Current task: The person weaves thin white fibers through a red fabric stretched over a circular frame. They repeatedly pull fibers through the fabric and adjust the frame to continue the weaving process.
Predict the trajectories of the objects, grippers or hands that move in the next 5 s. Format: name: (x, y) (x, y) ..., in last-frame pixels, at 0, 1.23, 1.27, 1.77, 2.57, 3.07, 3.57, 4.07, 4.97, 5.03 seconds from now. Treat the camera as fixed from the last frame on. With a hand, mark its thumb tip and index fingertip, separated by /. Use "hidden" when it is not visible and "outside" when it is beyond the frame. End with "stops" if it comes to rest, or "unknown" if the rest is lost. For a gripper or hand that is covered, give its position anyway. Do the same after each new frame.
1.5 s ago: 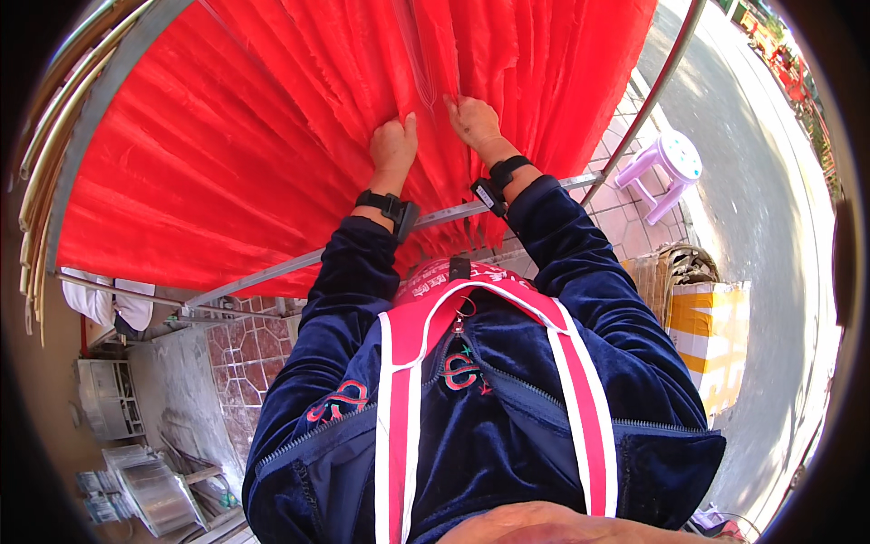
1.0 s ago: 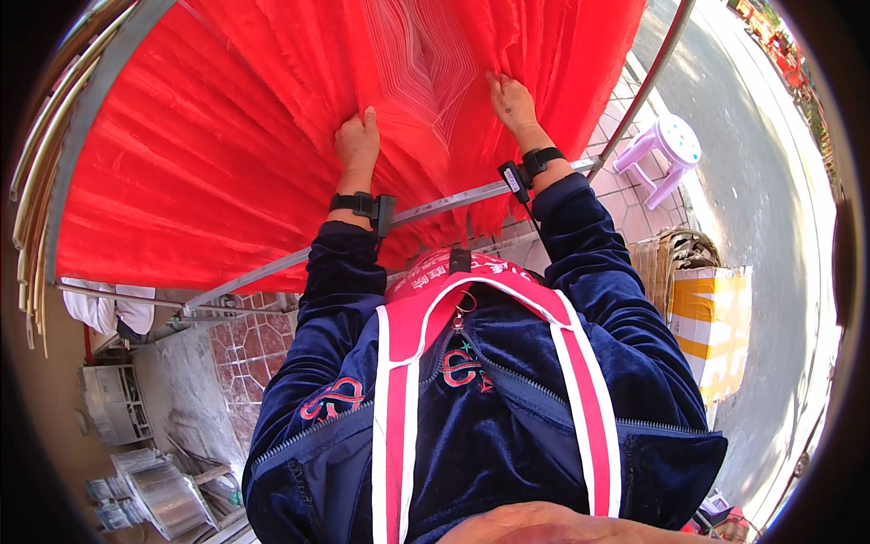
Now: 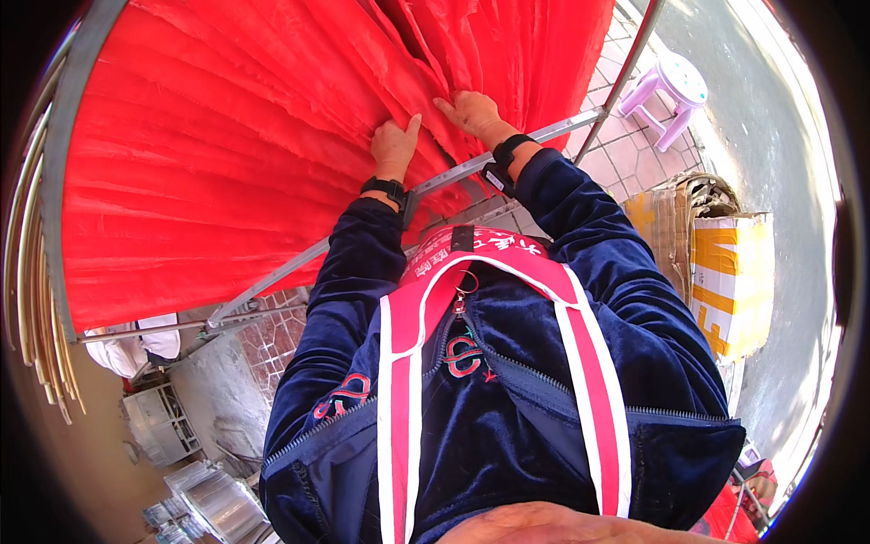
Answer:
red fabric with white threads: (401, 95) (399, 104) (399, 104) (401, 111) (394, 105) (369, 99) (363, 107) (356, 117) (315, 124) (316, 126)
left hand: (419, 116)/(399, 129) (374, 129)/(369, 146) (370, 130)/(366, 146) (339, 142)/(339, 158) (402, 134)/(388, 151) (445, 145)/(421, 156) (388, 160)/(374, 171) (350, 177)/(339, 189) (376, 174)/(370, 170) (376, 174)/(370, 169)
right hand: (435, 101)/(456, 107) (473, 84)/(485, 90) (476, 82)/(487, 87) (510, 79)/(516, 78) (466, 106)/(468, 104) (452, 130)/(456, 127) (491, 118)/(491, 113) (516, 107)/(516, 98) (474, 210)/(479, 204) (459, 212)/(467, 203)

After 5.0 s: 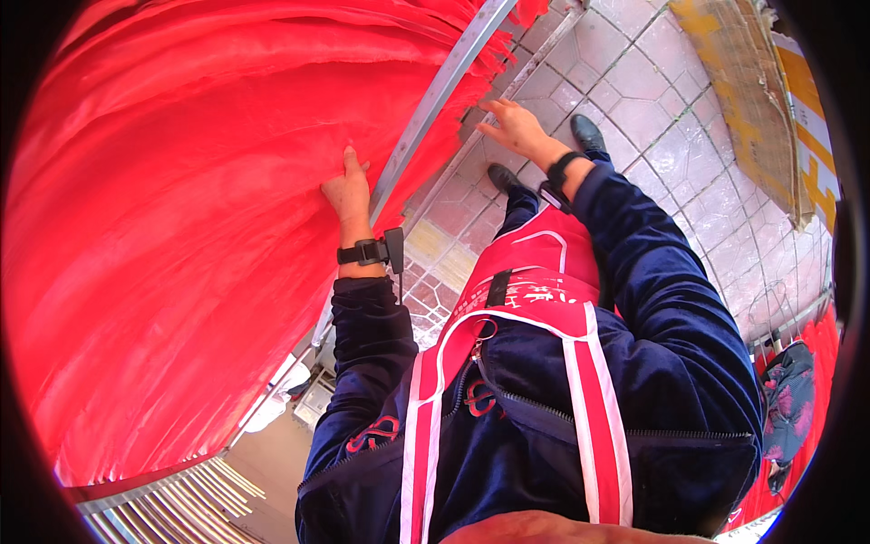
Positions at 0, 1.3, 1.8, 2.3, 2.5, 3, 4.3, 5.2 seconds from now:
red fabric with white threads: (245, 163) (301, 116) (306, 118) (307, 119) (313, 118) (308, 126) outside outside
left hand: (350, 150)/(341, 145) (497, 132)/(487, 121) (450, 76)/(456, 91) (397, 141)/(411, 153) (396, 151)/(410, 159) (380, 181)/(392, 181) (497, 141)/(495, 142) (173, 255)/(178, 249)
right hand: (480, 123)/(483, 104) (473, 56)/(472, 53) (475, 61)/(474, 60) (517, 9)/(516, 7) (538, 12)/(535, 7) (560, 7)/outside (535, 110)/(533, 107) (307, 191)/(295, 179)

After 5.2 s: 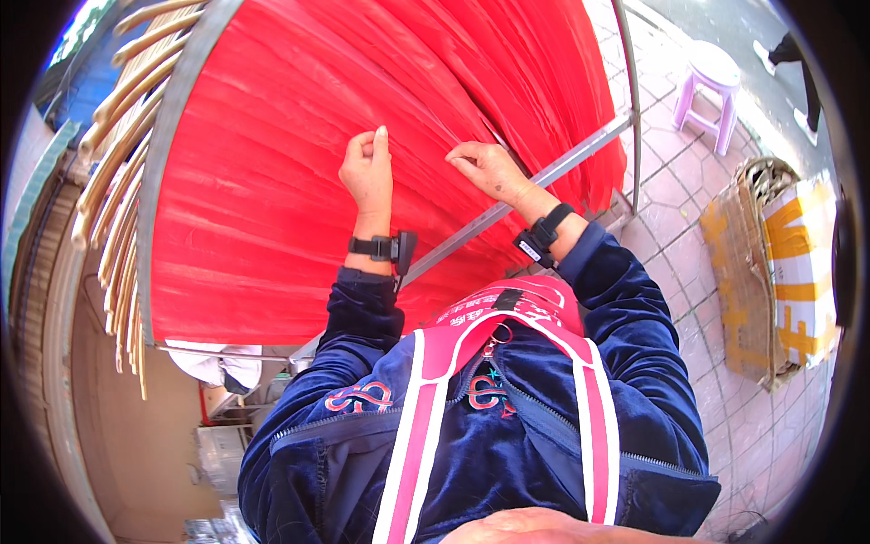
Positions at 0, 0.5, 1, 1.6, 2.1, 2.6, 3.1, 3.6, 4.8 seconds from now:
red fabric with white threads: (394, 143) (394, 143) (394, 143) (394, 143) (394, 143) (394, 143) (394, 143) (399, 83) (424, 97)
bamboo pole: hidden hidden (159, 33) (159, 33) (163, 27) (179, 24) (193, 17) (193, 17) hidden
left hand: (383, 130)/(377, 136) (345, 108)/(339, 128) (253, 94)/(230, 83) (191, 58)/(159, 47) (171, 28)/(149, 20) (166, 30)/(158, 18) (296, 49)/(287, 47) (322, 50)/(328, 61) (348, 106)/(356, 114)
right hand: (456, 161)/(452, 157) (361, 72)/(353, 62) (199, 2)/outside outside (158, 7)/outside outside (308, 22)/outside (350, 20)/(364, 18) (423, 33)/(427, 36)

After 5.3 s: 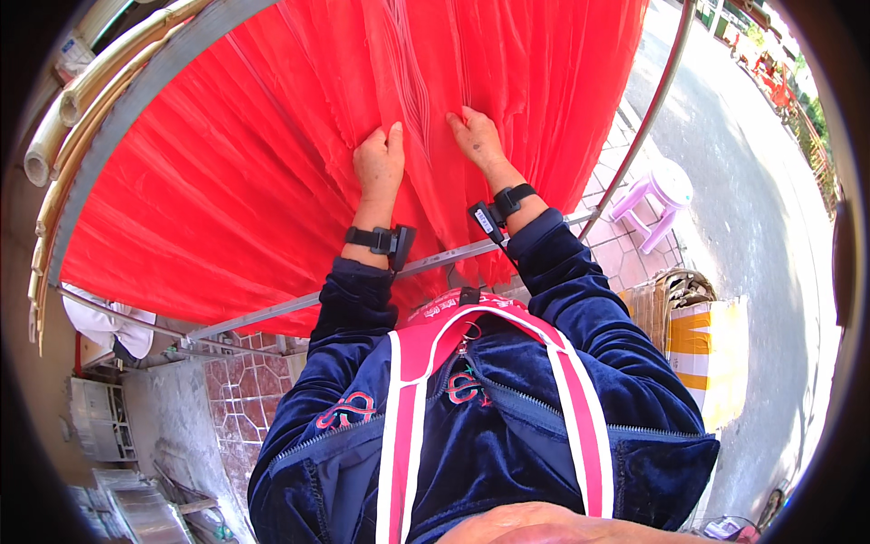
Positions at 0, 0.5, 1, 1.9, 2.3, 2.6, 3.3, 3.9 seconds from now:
red fabric with white threads: (421, 129) (432, 146) (429, 153) (430, 167) (423, 165) (429, 162) (433, 150) (419, 191)
left hand: (399, 125)/(391, 133) (401, 154)/(397, 162) (369, 164)/(370, 172) (418, 183)/(402, 192) (425, 205)/(415, 214) (422, 209)/(414, 221) (408, 207)/(404, 205) (356, 220)/(357, 222)
right hand: (451, 112)/(454, 113) (480, 132)/(480, 134) (506, 127)/(503, 126) (467, 162)/(477, 158) (481, 185)/(491, 169) (465, 213)/(475, 203) (476, 197)/(474, 197) (521, 188)/(519, 191)

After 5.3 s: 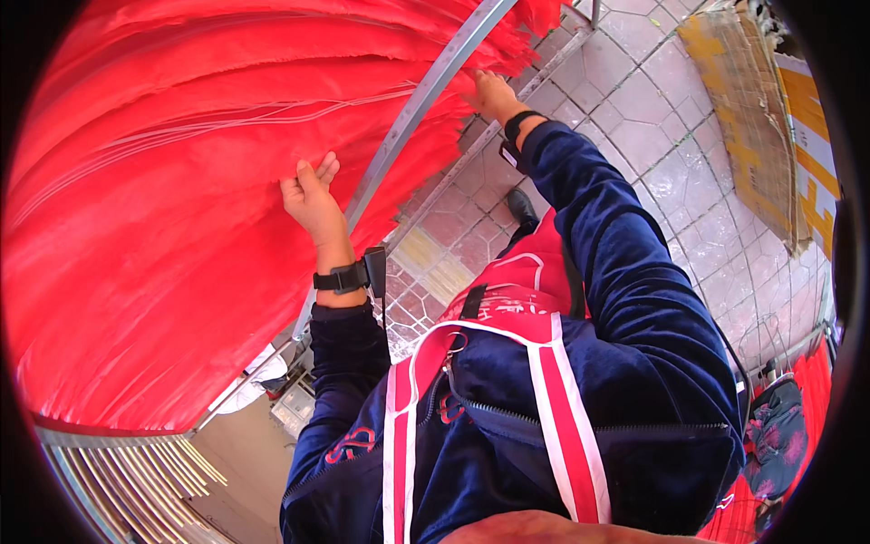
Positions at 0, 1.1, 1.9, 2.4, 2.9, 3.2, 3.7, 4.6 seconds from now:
red fabric with white threads: (265, 143) (314, 119) (303, 128) (295, 134) (283, 144) (216, 147) stops
left hand: (299, 163)/(307, 166) (437, 95)/(441, 106) (375, 170)/(388, 178) (376, 217)/(370, 225) (409, 184)/(414, 197) (459, 155)/(461, 160) (416, 144)/(422, 138) (174, 253)/(174, 227)
right hand: (463, 97)/(472, 76) (467, 85)/(466, 80) (525, 52)/(523, 43) (554, 38)/(553, 23) (522, 78)/(523, 75) (517, 98)/(519, 98) (499, 94)/(497, 92) unknown

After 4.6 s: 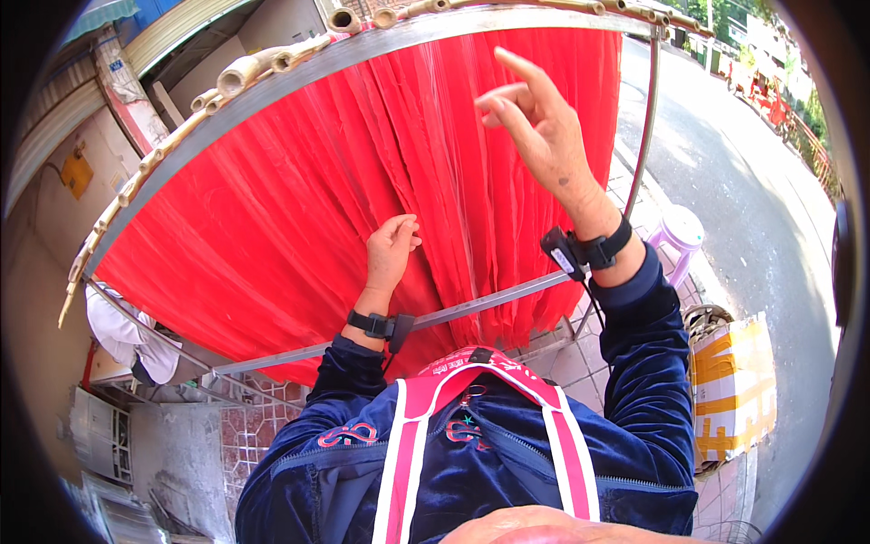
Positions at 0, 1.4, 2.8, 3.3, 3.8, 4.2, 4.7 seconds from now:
red fabric with white threads: (415, 184) (431, 175) (433, 180) (427, 176) (423, 172) (418, 178) (437, 192)
left hand: (409, 222)/(415, 218) (419, 84)/(397, 94) (388, 151)/(380, 166) (401, 139)/(387, 153) (379, 100)/(368, 118) (367, 108)/(356, 122) (431, 203)/(418, 214)
right hand: (498, 102)/(497, 62) (423, 73)/(429, 75) (478, 101)/(480, 109) (431, 94)/(448, 97) (435, 57)/(443, 63) (439, 60)/(451, 64) (462, 182)/(468, 188)

